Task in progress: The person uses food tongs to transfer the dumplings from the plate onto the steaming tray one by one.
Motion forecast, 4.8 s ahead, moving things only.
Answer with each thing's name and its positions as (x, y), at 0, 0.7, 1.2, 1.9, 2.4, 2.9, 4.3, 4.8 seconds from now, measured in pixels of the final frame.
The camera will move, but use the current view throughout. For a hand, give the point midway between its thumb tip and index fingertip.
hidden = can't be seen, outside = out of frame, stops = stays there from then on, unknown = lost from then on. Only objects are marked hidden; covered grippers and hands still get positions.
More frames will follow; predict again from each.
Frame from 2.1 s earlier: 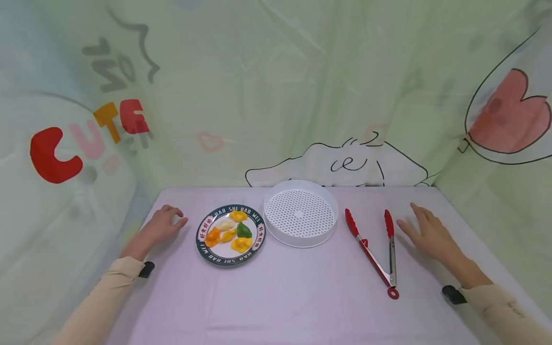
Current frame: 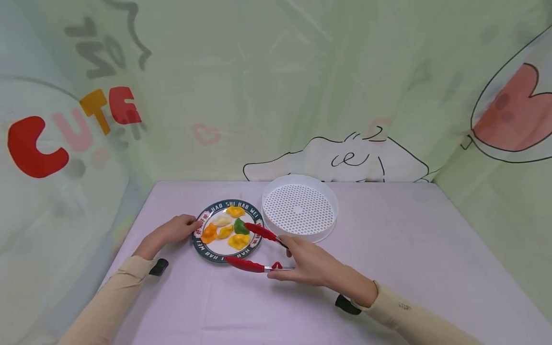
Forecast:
red-tipped metal tongs: (280, 259) (274, 247) (274, 246) (323, 215) (327, 219) (318, 214) (270, 241) (279, 229)
yellow dumpling: (239, 241) (238, 239) (238, 238) (292, 199) (298, 204) (305, 203) stops
green dumpling: (241, 227) (241, 227) (241, 227) (241, 227) (241, 227) (241, 227) (242, 227) (247, 209)
right hand: (286, 257) (279, 251) (280, 250) (328, 218) (335, 222) (328, 216) (279, 244) (289, 232)

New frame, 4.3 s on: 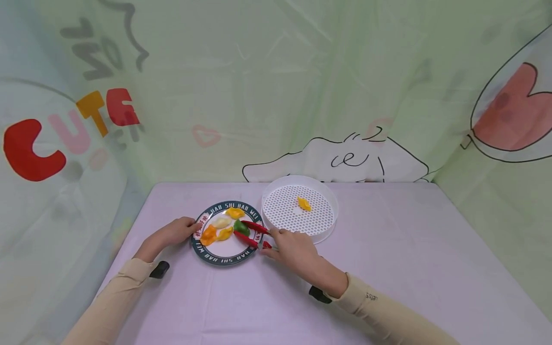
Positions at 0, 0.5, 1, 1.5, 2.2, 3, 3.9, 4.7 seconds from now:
red-tipped metal tongs: (270, 242) (279, 231) (311, 222) (314, 219) (274, 217) (269, 216) (315, 197) (312, 195)
green dumpling: (241, 228) (247, 211) (287, 208) (289, 207) hidden hidden (291, 212) (291, 212)
yellow dumpling: (235, 213) (235, 213) (235, 213) (235, 213) (235, 213) (235, 213) (282, 191) (283, 192)
right hand: (279, 245) (289, 233) (321, 227) (323, 223) (280, 219) (276, 220) (323, 202) (321, 201)

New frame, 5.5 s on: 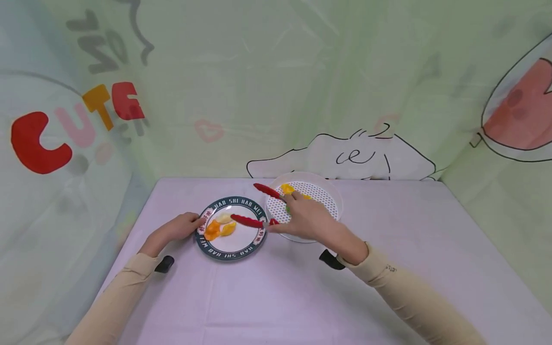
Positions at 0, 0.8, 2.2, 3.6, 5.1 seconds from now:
red-tipped metal tongs: (279, 215) (258, 244) (309, 217) (286, 215) (265, 210)
yellow dumpling: (228, 229) (230, 227) (264, 202) (286, 219) hidden
right hand: (288, 214) (268, 247) (316, 220) (297, 216) (274, 211)

